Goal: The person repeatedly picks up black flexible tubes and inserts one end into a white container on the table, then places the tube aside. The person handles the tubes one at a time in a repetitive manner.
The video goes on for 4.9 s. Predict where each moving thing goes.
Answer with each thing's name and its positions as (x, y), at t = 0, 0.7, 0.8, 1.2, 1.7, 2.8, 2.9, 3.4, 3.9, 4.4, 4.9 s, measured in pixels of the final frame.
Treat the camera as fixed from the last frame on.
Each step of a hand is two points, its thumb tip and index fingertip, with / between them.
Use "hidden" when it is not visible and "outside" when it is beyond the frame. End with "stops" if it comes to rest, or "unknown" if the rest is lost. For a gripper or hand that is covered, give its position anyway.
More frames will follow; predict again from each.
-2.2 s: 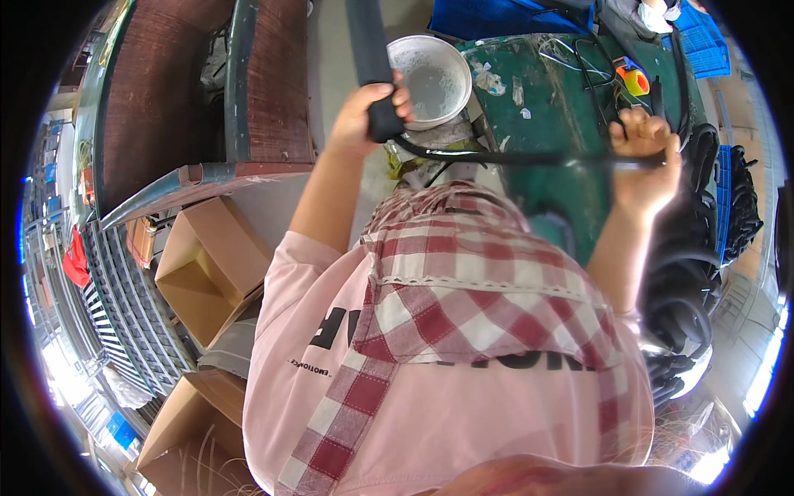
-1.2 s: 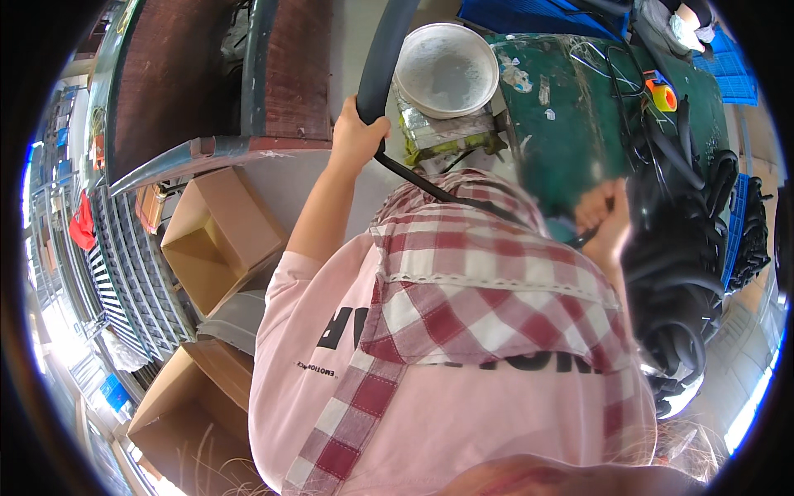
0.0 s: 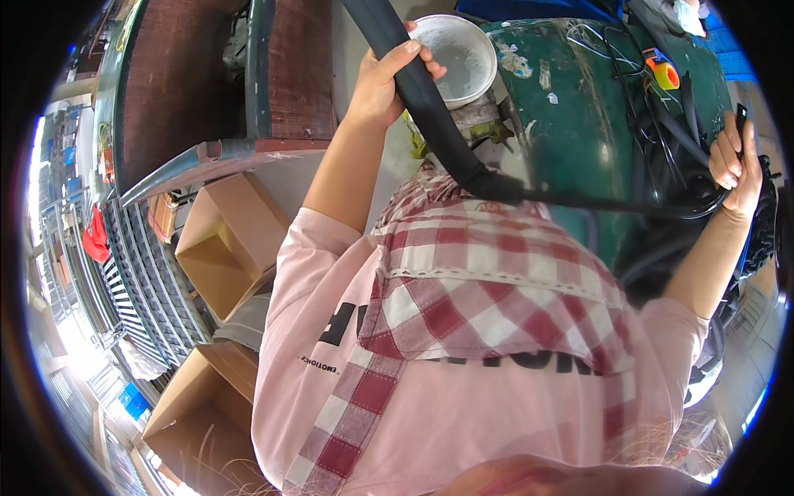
black padded sleeve: (407, 74) (349, 117) (337, 130) (364, 113) (381, 159) (420, 202) (421, 203) (449, 191) (464, 191) (475, 203) (479, 203)
black U-shaped metal bar: (583, 201) (501, 203) (481, 204) (549, 150) (598, 196) (627, 183) (626, 184) (604, 62) (648, 70) (642, 102) (534, 63)
left hand: (415, 47)/(413, 33) (364, 133)/(367, 135) (346, 151)/(349, 155) (364, 99)/(369, 103) (367, 92)/(371, 84) (354, 93)/(357, 84) (354, 101)/(355, 92) (349, 123)/(350, 119) (351, 70)/(353, 57) (372, 89)/(374, 77) (372, 111)/(378, 108)
right hand: (742, 123)/(734, 146) (617, 104)/(605, 120) (587, 115)/(576, 130) (641, 31)/(634, 54) (672, 84)/(663, 108) (656, 81)/(647, 108) (649, 86)/(639, 113) (617, 69)/(602, 73) (654, 64)/(653, 92) (652, 111)/(653, 143) (620, 108)/(618, 125)

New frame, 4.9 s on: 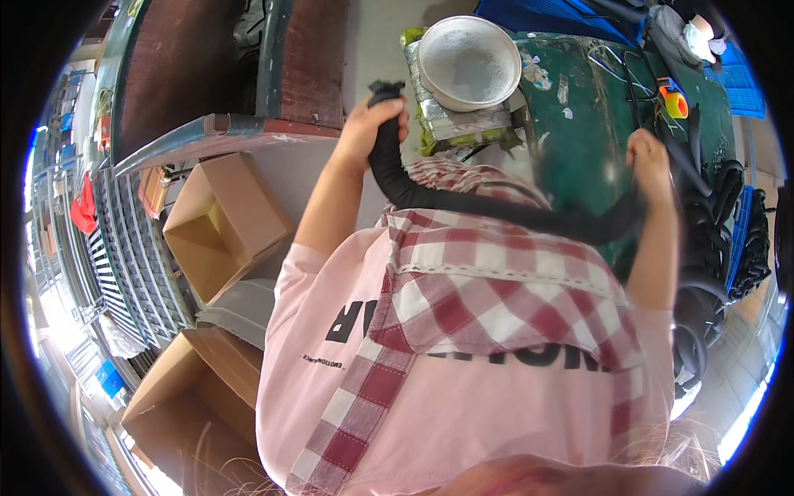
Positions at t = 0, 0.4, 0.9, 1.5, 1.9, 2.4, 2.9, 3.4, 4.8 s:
black padded sleeve: (496, 208) (496, 212) (509, 188) (503, 213) (515, 199) (516, 207) (523, 197) (522, 201) (511, 182)
black U-shaped metal bar: (566, 80) (484, 56) (400, 46) (392, 90) (433, 58) (431, 71) (444, 43) (441, 59) (429, 6)
left hand: (400, 103)/(405, 101) (419, 105)/(419, 98) (407, 75)/(406, 75) (400, 134)/(399, 125) (429, 96)/(410, 72) (428, 101)/(412, 93) (432, 79)/(426, 63) (435, 93)/(432, 76) (419, 26)/(408, 32)
right hand: (637, 133)/(632, 148) (639, 148)/(637, 168) (644, 123)/(643, 142) (634, 162)/(631, 182) (646, 169)/(644, 185) (646, 174)/(643, 193) (643, 178)/(641, 194) (647, 181)/(646, 196) (659, 157)/(654, 172)

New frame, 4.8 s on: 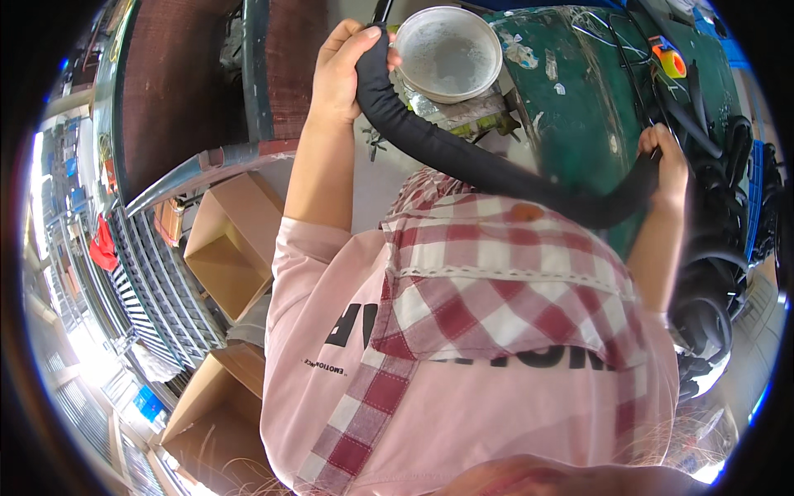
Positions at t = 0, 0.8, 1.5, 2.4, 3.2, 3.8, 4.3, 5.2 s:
black padded sleeve: (496, 176) (552, 124) (721, 289) hidden hidden hidden hidden hidden
black U-shaped metal bar: (382, 11) outside (705, 366) hidden hidden hidden hidden hidden
black padded sleeve: hidden hidden hidden hidden (601, 23) (453, 2) outside (281, 120)
black U-shaped metal bar: hidden hidden hidden hidden hidden (666, 133) (718, 101) (513, 43)
left hand: (375, 35)/(366, 42) outside (604, 60)/(609, 53) (590, 73)/(595, 72) (594, 77)/(592, 67) (490, 88)/(482, 77) (456, 55)/(450, 48) (328, 132)/(332, 129)
right hand: (658, 128)/(654, 145) (682, 185)/(668, 186) (701, 359)/(703, 351) (640, 347)/(638, 351) (596, 174)/(612, 154) (640, 134)/(643, 130) (724, 118)/(707, 117) (529, 35)/(520, 39)

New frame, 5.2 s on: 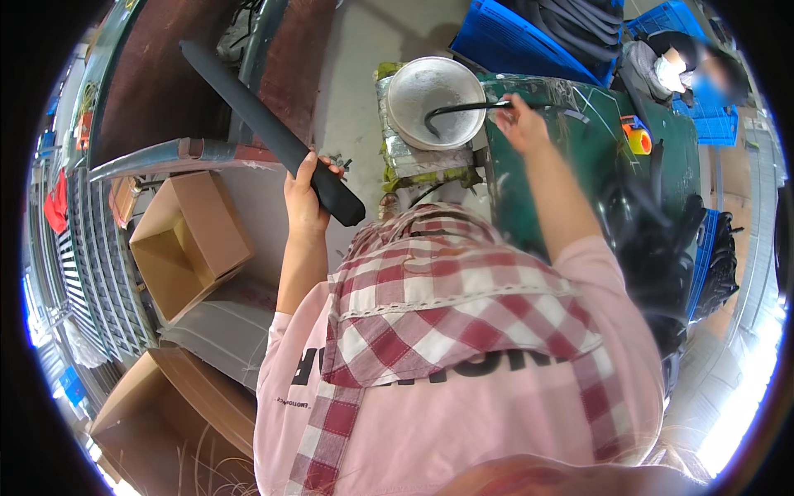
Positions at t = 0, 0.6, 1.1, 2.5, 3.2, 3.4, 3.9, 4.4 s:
black padded sleeve: (270, 130) (358, 73) (369, 74) (363, 67) (391, 87) (325, 44) (440, 18) (401, 47)
black U-shaped metal bar: (496, 105) (526, 145) (529, 171) (526, 168) (546, 179) (585, 184) (587, 231) (577, 188)
left hand: (313, 155)/(316, 153) (391, 125)/(387, 114) (396, 129)/(395, 119) (395, 119)/(393, 109) (410, 164)/(410, 137) (375, 86)/(368, 68) (467, 41)/(463, 39) (438, 106)/(434, 86)
right hand: (513, 101)/(503, 102) (562, 146)/(553, 140) (582, 160)/(575, 172) (584, 200)/(572, 195) (645, 182)/(621, 184) (699, 197)/(671, 197) (710, 246)/(680, 246) (714, 205)/(682, 176)

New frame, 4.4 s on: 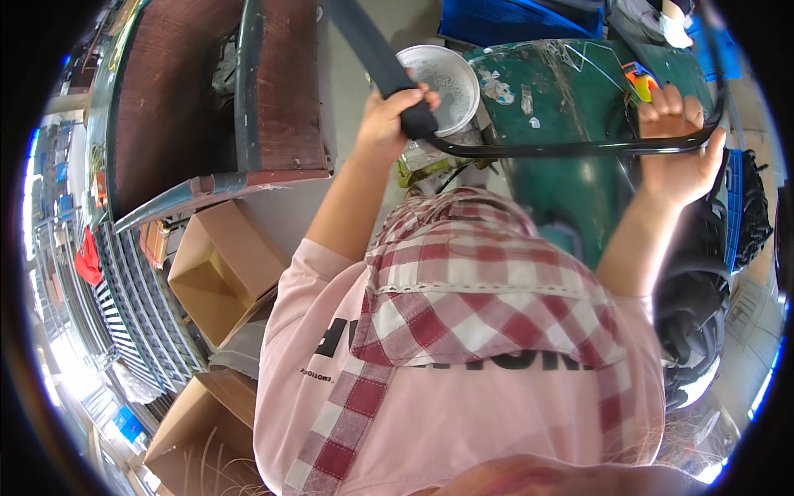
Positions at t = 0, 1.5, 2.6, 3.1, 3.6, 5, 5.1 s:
black padded sleeve: (368, 47) (344, 105) (316, 171) (358, 158) (368, 180) (427, 223) (434, 226)
black U-shaped metal bar: (577, 149) (562, 212) (519, 210) (586, 188) (599, 204) (661, 80) (658, 69)
left hand: (419, 95)/(414, 76) (359, 113)/(366, 105) (332, 191)/(337, 184) (371, 165)/(379, 155) (317, 102)/(327, 83) stops
right hand: (729, 141)/(688, 114) (674, 113)/(669, 135) (594, 128)/(581, 148) (679, 97)/(648, 97) (673, 97)/(662, 120) (643, 76)/(628, 60) (646, 75)/(629, 65)

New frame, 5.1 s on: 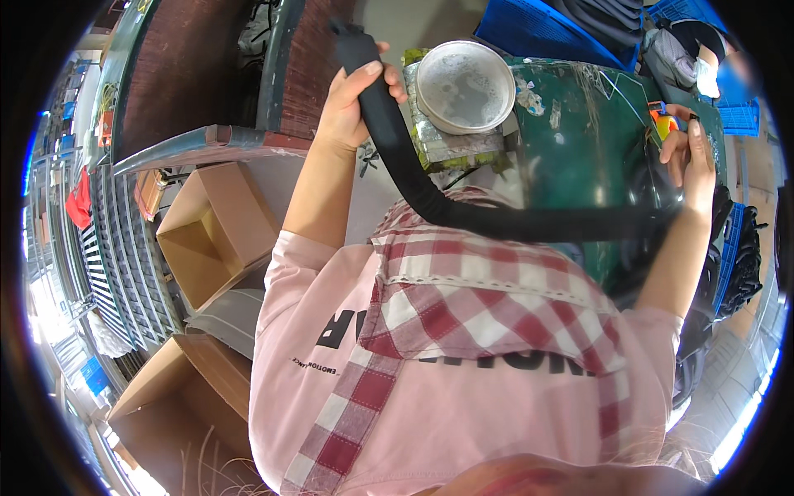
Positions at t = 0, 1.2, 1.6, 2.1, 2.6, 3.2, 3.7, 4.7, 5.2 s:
black padded sleeve: (465, 216) (473, 219) (476, 224) (493, 233) (502, 225) (516, 239) (518, 230) (525, 238) (521, 246)
black U-shaped metal bar: (693, 117) hidden hidden (389, 114) (414, 113) (439, 114) (468, 86) (464, 99) (476, 97)
left hand: (374, 67)/(389, 51) (375, 147)/(373, 137) (371, 78)/(385, 57) (397, 157)/(401, 132) (415, 143)/(409, 126) (439, 151)/(424, 133) (456, 115)/(454, 109) (466, 134)/(452, 121) (455, 115)/(448, 117)
right hand: (682, 119)/(668, 106) (637, 106)/(633, 126) (679, 127)/(671, 158) (646, 177)/(639, 199) (632, 147)/(628, 168) (639, 188)/(632, 205) (636, 199)/(628, 215) (649, 217)/(640, 233) (636, 243)/(624, 237)

